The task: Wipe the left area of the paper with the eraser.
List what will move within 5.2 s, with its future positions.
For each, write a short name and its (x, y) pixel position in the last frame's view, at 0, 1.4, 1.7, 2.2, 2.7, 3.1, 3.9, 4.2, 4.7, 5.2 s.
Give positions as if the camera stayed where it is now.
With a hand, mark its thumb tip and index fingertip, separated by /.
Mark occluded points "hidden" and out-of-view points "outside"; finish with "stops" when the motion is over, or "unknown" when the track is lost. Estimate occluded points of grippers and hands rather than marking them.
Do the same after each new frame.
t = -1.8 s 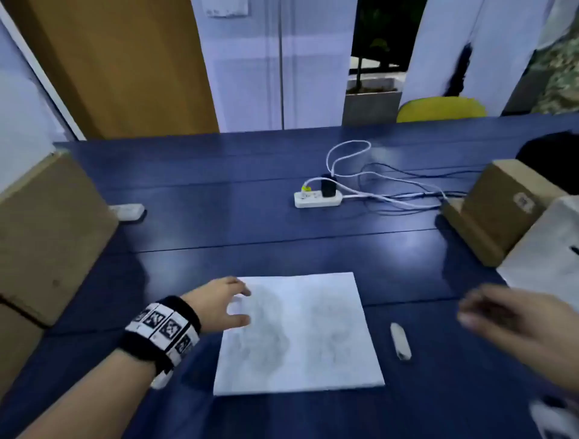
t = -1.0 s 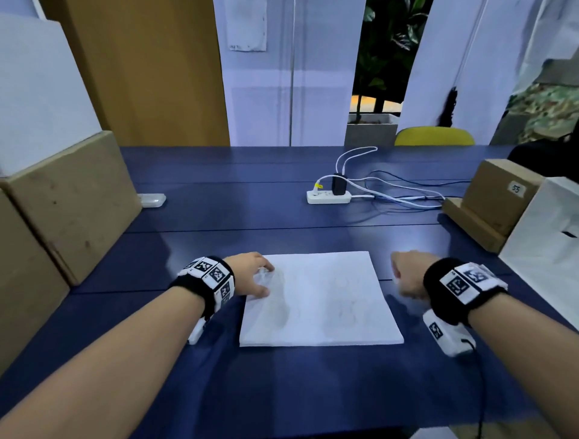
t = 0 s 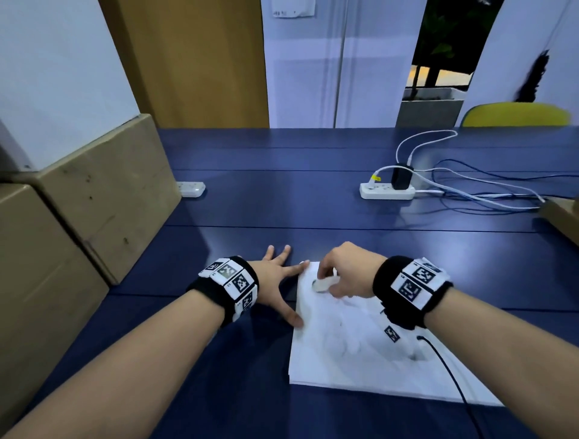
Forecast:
white eraser: (326, 283) (328, 275) (323, 299) (329, 279) (334, 264) (330, 266) (334, 265) (333, 291) (335, 267) (332, 282)
right hand: (332, 287)/(322, 279) (336, 281)/(334, 273) (331, 304)/(327, 296) (337, 285)/(333, 279) (337, 270)/(336, 265) (333, 273)/(331, 267) (340, 269)/(336, 266) (338, 293)/(335, 288) (345, 271)/(338, 268) (338, 286)/(335, 282)

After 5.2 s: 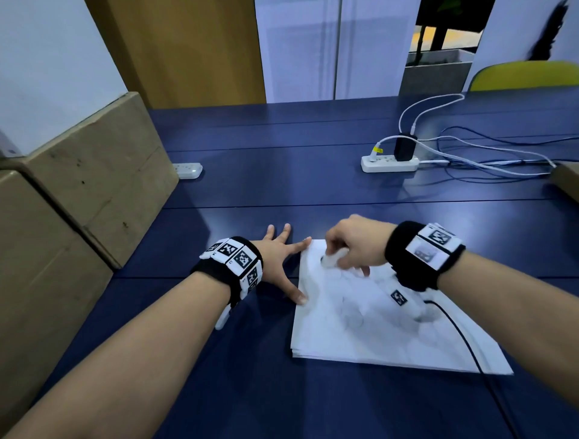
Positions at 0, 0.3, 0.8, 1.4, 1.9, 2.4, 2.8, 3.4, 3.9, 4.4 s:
white eraser: (334, 258) (337, 239) (339, 250) (338, 254) (340, 241) (340, 250) (341, 245) (344, 274) (343, 251) (345, 241)
left hand: (303, 304)/(310, 237) (303, 305)/(309, 236) (304, 304)/(310, 236) (307, 308)/(317, 245) (309, 305)/(316, 252) (317, 298)/(318, 249) stops
right hand: (340, 262)/(336, 257) (346, 241)/(339, 238) (351, 254)/(343, 250) (350, 257)/(342, 253) (351, 243)/(342, 240) (352, 256)/(344, 251) (351, 251)/(344, 246) (355, 275)/(348, 270) (357, 254)/(347, 251) (355, 246)/(347, 242)

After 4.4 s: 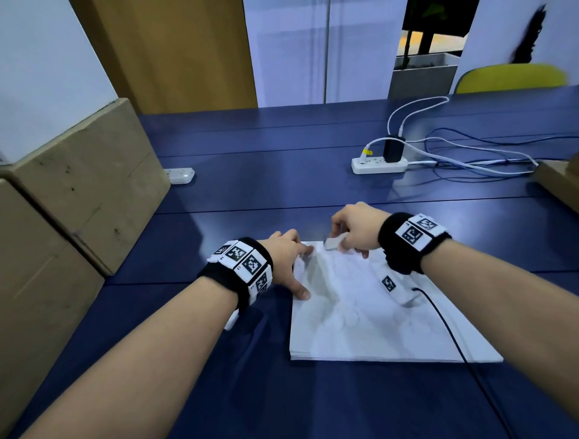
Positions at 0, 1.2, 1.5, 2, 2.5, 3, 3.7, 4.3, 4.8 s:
white eraser: (336, 242) (337, 262) (339, 275) (339, 271) (335, 247) (339, 242) (340, 256) (342, 250) (345, 277)
right hand: (346, 247)/(338, 243) (350, 266)/(340, 261) (349, 276)/(341, 271) (350, 272)/(341, 268) (347, 251)/(337, 246) (349, 245)/(342, 242) (356, 259)/(344, 256) (354, 255)/(347, 252) (356, 279)/(348, 274)

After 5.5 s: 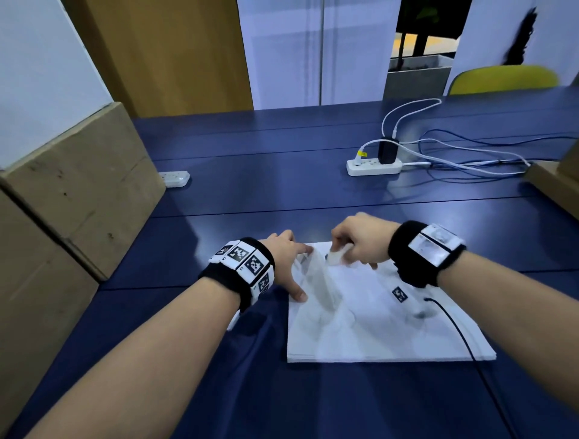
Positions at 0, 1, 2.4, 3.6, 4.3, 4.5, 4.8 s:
white eraser: (337, 255) (337, 249) (342, 260) (344, 257) (346, 244) (352, 275) (348, 247)
left hand: (304, 302)/(309, 250) (316, 298)/(316, 249) stops
right hand: (349, 259)/(342, 255) (351, 254)/(342, 251) (352, 265)/(349, 261) (356, 259)/(348, 256) (347, 249)/(348, 245) (360, 277)/(355, 273) (350, 250)/(351, 248)

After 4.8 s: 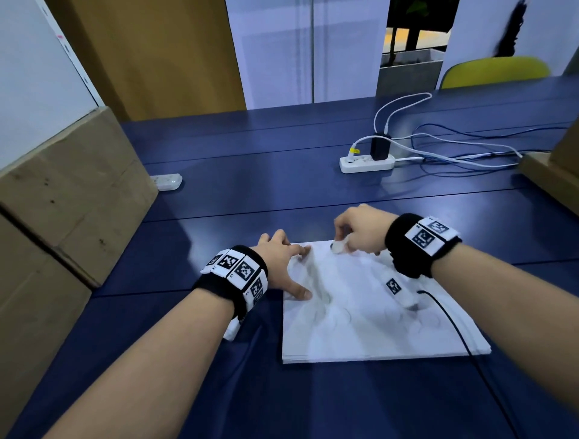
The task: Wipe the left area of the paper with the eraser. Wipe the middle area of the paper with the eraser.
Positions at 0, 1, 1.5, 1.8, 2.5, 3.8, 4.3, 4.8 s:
white eraser: (341, 245) (345, 265) (346, 241) (343, 254) (347, 273) (345, 242) (348, 270) (316, 302)
left hand: (310, 298)/(307, 250) (311, 299)/(307, 250) (310, 298)/(307, 250) (310, 298)/(307, 249) (310, 299)/(307, 249) (309, 298)/(307, 248) (302, 323)/(298, 256) (294, 344)/(295, 270)
right hand: (343, 249)/(345, 246) (353, 267)/(347, 262) (349, 245)/(348, 242) (346, 259)/(344, 254) (354, 277)/(347, 273) (345, 249)/(344, 245) (350, 275)/(349, 274) (317, 307)/(314, 300)

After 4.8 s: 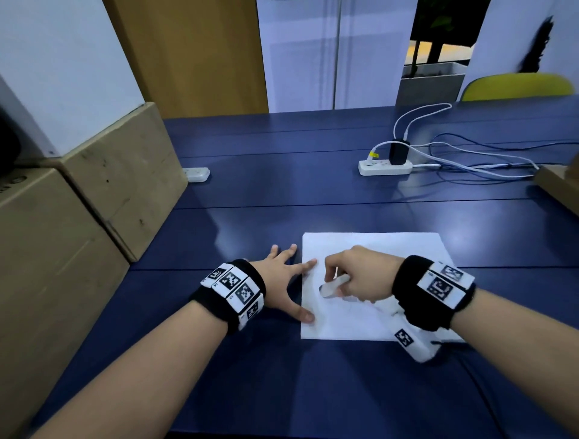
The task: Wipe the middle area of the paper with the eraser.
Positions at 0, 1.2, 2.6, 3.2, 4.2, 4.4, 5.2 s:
white eraser: (334, 285) (331, 297) (345, 271) (342, 310) (345, 269) (349, 312) (352, 314)
right hand: (335, 290)/(331, 284) (332, 306)/(328, 297) (337, 274)/(344, 268) (336, 323)/(342, 311) (335, 274)/(345, 265) (344, 324)/(350, 313) (347, 325)/(353, 312)

